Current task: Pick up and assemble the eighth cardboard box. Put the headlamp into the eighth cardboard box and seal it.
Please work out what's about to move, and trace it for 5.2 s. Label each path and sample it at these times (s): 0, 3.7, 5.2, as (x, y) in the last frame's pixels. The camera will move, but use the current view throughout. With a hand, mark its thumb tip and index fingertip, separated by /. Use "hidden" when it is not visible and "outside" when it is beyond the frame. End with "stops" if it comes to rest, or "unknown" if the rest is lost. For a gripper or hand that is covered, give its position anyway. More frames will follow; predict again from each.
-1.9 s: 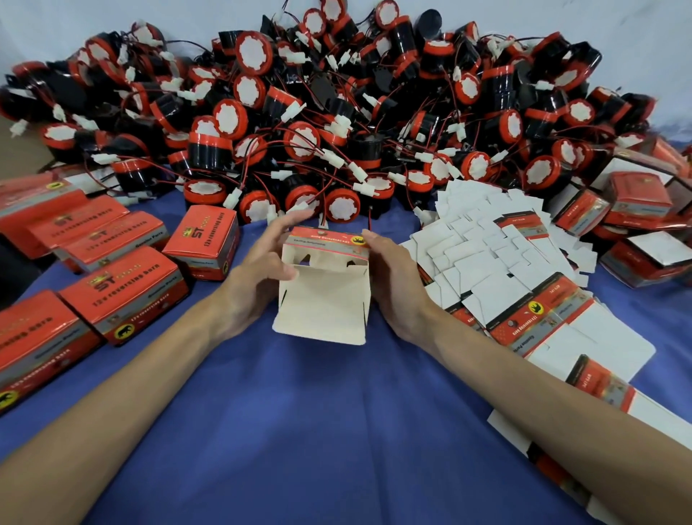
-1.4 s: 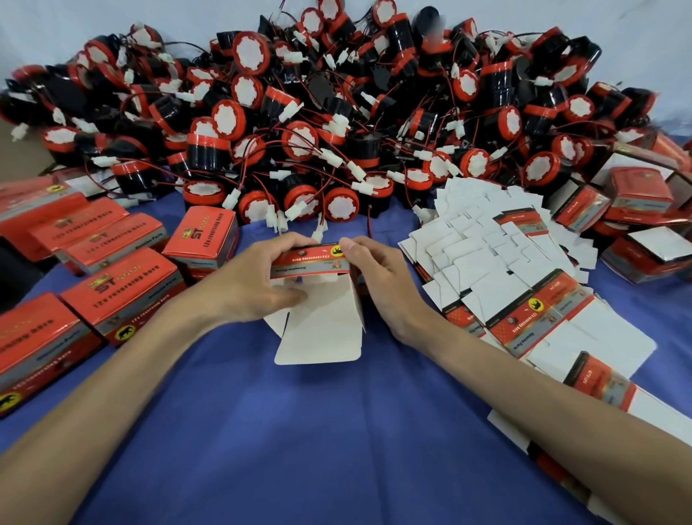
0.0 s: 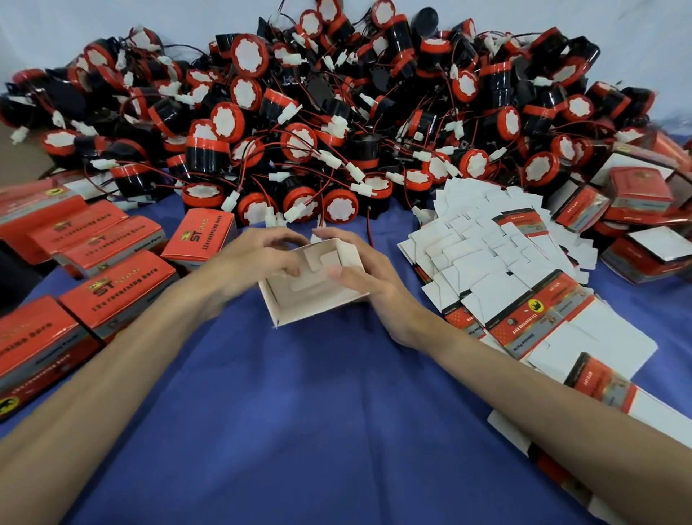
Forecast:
red cardboard box: (314, 281) (290, 248) (290, 248)
red and black headlamp: (301, 202) (293, 167) (319, 256)
left hand: (303, 270)/(321, 250) (309, 156)/(289, 153) (330, 237)/(312, 212)
right hand: (323, 267)/(310, 231) (353, 260)/(354, 210) (325, 274)/(346, 209)

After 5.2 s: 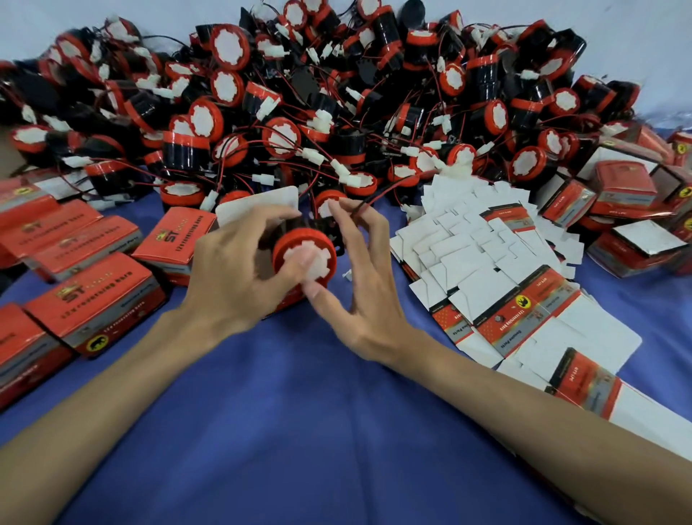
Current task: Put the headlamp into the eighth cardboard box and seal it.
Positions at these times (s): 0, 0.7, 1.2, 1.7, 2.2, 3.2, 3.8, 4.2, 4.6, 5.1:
red cardboard box: (270, 244) (270, 244) (270, 244) (270, 244) (270, 244) (276, 256) (295, 272) (296, 274) (299, 266) (302, 268)
red and black headlamp: (303, 255) (320, 277) (318, 289) (347, 241) (338, 241) (334, 258) (308, 257) (314, 250) (309, 261) (300, 273)
left hand: (312, 236)/(294, 210) (290, 241)/(278, 198) (269, 234)/(277, 225) (270, 242)/(281, 224) (316, 267)/(299, 254) (288, 235)/(273, 216) (298, 289)/(312, 215) (304, 275)/(305, 211) (296, 286)/(310, 215) (297, 283)/(308, 225)
right hand: (308, 275)/(330, 207) (302, 293)/(316, 225) (293, 300)/(310, 239) (308, 257)/(354, 202) (313, 256)/(332, 196) (293, 286)/(327, 216) (268, 290)/(291, 212) (282, 274)/(310, 215) (287, 270)/(302, 235) (302, 273)/(293, 268)

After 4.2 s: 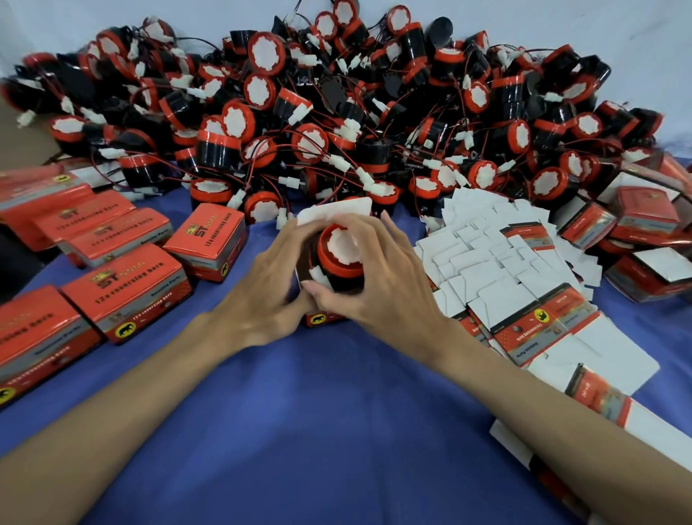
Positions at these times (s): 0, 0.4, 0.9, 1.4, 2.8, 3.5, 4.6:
red and black headlamp: (341, 253) (334, 264) (325, 275) (326, 273) hidden hidden hidden
left hand: (329, 278)/(334, 216) (320, 288)/(338, 220) (321, 285)/(335, 229) (318, 272)/(334, 230) (315, 268)/(335, 229) (316, 273)/(333, 232) (331, 264)/(349, 220)
right hand: (309, 275)/(339, 220) (313, 272)/(328, 238) (327, 276)/(318, 270) (326, 279)/(320, 273) (325, 297)/(315, 288) (311, 303)/(310, 277) (350, 273)/(337, 261)

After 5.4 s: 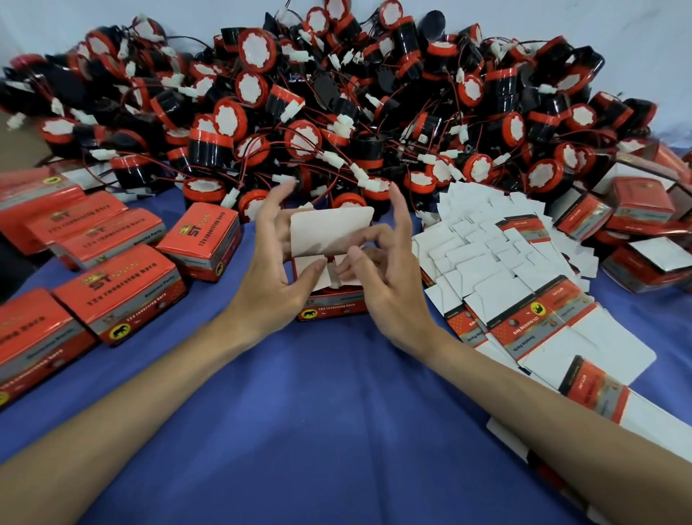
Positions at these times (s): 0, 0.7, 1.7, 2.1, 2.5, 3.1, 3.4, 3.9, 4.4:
red cardboard box: (330, 273) (331, 276) (324, 268) (319, 264) (322, 263) stops
left hand: (330, 259)/(302, 186) (329, 258)/(335, 232) (312, 263)/(322, 226) (311, 262)/(315, 223) (312, 257)/(315, 228) (304, 257)/(316, 227) (308, 260)/(316, 230) (314, 269)/(316, 238) (326, 270)/(329, 232)
right hand: (351, 246)/(381, 188) (345, 251)/(335, 232) (340, 258)/(337, 228) (348, 253)/(340, 226) (346, 253)/(338, 229) (349, 250)/(342, 233) (349, 250)/(341, 238) (340, 262)/(339, 243) (340, 261)/(334, 247)

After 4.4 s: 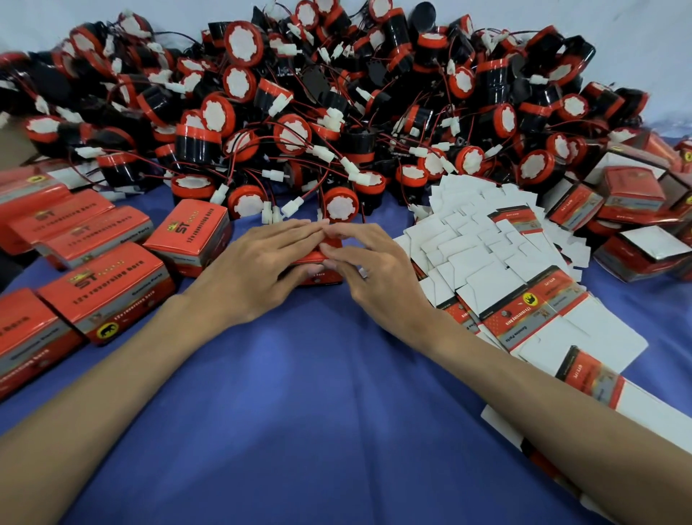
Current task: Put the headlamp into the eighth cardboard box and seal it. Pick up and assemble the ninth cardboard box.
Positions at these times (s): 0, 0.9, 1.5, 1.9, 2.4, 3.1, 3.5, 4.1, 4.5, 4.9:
red cardboard box: (316, 258) (294, 247) (216, 234) (224, 233) stops
red and white folding cardboard box: hidden hidden hidden hidden hidden (440, 350) (448, 356) (447, 356) (361, 256) (331, 239)
left hand: (317, 265)/(320, 227) (302, 255)/(315, 230) (297, 246)/(303, 235) (313, 274)/(318, 274) (318, 279)/(323, 280) (343, 259)/(327, 273) (494, 316)/(439, 288) (483, 298)/(455, 304) (320, 209)/(316, 237) (272, 201)/(273, 229)
right hand: (332, 255)/(325, 241) (397, 252)/(407, 246) (409, 249)/(405, 253) (400, 249)/(392, 251) (403, 301)/(404, 290) (370, 237)/(346, 242) (408, 207)/(386, 220) (407, 206)/(384, 218) (401, 192)/(395, 182) (380, 207)/(376, 199)

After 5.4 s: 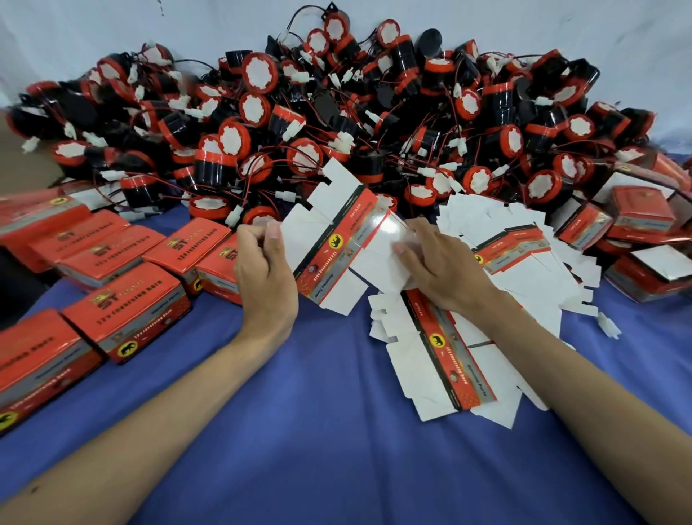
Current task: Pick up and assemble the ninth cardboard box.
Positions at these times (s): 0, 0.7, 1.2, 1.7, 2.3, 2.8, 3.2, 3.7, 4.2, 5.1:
red and white folding cardboard box: (338, 242) (352, 217) (354, 226) (354, 223) (349, 238) (342, 252) (346, 240) (328, 238) (325, 247) (351, 271)
left hand: (273, 221)/(281, 243) (286, 227)/(298, 250) (297, 229)/(300, 256) (285, 226)/(303, 238) (289, 225)/(316, 230) (318, 228)/(335, 242) (330, 226)/(334, 228) (320, 224)/(325, 222) (302, 224)/(326, 225) (347, 244)/(318, 228)
right hand: (396, 242)/(401, 229) (379, 243)/(386, 202) (406, 246)/(369, 225) (386, 225)/(372, 216) (390, 237)/(385, 216) (398, 247)/(377, 226) (388, 240)/(390, 204) (375, 254)/(364, 209) (366, 257)/(344, 230) (355, 269)/(347, 203)

